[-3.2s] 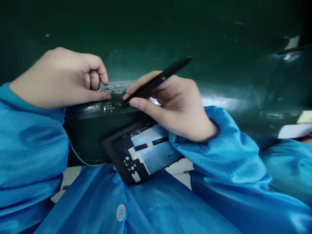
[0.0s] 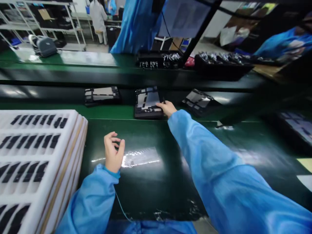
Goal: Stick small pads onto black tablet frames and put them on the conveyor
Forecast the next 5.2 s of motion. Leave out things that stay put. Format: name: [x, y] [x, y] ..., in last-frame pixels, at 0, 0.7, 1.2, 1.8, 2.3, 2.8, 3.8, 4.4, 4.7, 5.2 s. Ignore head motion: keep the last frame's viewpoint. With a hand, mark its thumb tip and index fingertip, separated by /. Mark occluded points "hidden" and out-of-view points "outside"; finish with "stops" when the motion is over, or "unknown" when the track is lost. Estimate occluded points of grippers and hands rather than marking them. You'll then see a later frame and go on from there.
black tweezers: [165, 103] [203, 138] [278, 210] [216, 185] [146, 148] [143, 150] [159, 157] [160, 158] [162, 158] [176, 185]
black tablet frame: [148, 103] [137, 100] [137, 100] [137, 100] [137, 100] [137, 100] hidden hidden hidden hidden
black tablet frame: [102, 96] [101, 101] [179, 187] [172, 195] stops
left hand: [124, 137]/[117, 130] [109, 128]/[111, 127] [159, 161]/[158, 159] [148, 154]/[142, 148] [132, 155]/[131, 156] [131, 157]/[131, 159] [135, 155]/[128, 158] [139, 154]/[129, 157] [137, 154]/[130, 157] [134, 155]/[126, 155]
right hand: [157, 102]/[159, 104] [106, 111]/[112, 116] [266, 197]/[235, 196] [214, 184]/[201, 177] [139, 155]/[140, 152] [136, 158]/[136, 155] [153, 166]/[151, 164] [151, 164]/[150, 164] [155, 166]/[155, 164] [164, 185]/[163, 182]

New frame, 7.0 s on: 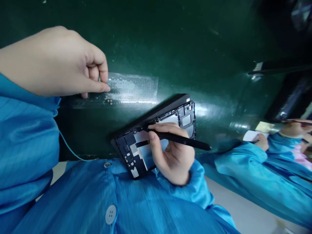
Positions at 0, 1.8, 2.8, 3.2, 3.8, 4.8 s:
black tweezers: [178, 139] [149, 87] [217, 118] [215, 99] [126, 78] [217, 153]
black tablet frame: [155, 138] [155, 138] [155, 138] [155, 138] [155, 138] [170, 139]
right hand: [151, 134]/[155, 128] [124, 105]/[125, 100] [191, 112]/[192, 113] [163, 107]/[164, 101] [109, 91]/[106, 87] [205, 149]/[204, 148]

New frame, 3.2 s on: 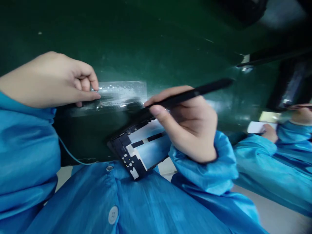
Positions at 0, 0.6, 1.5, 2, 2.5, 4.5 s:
black tweezers: [188, 96] [114, 85] [214, 148] [217, 159] [235, 128] [251, 148]
black tablet frame: [146, 142] [146, 142] [156, 135] [154, 134] [187, 90] [209, 117]
left hand: [95, 96]/[90, 90] [95, 99]/[96, 96] [141, 145]/[127, 116] [143, 146]/[126, 115] [130, 100]/[125, 74] [209, 97]/[195, 94]
right hand: [147, 107]/[147, 102] [100, 98]/[98, 95] [200, 144]/[200, 143] [201, 149]/[203, 149] [208, 111]/[202, 103] [257, 142]/[226, 131]

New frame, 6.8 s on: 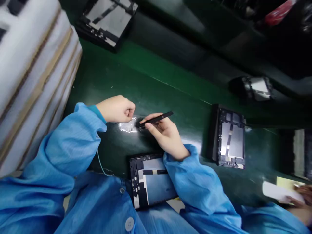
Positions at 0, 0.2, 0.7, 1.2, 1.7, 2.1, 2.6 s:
black tweezers: [156, 120] [150, 122] [151, 122] [175, 173] [172, 166] [152, 121] [166, 129]
left hand: [129, 117]/[127, 118] [130, 120]/[129, 120] [130, 121]/[130, 120] [130, 124]/[128, 118] stops
right hand: [143, 123]/[144, 119] [138, 126]/[138, 123] [138, 126]/[137, 123] [163, 167]/[166, 164] [153, 160]/[155, 153] [138, 127]/[139, 124] [153, 135]/[154, 132]

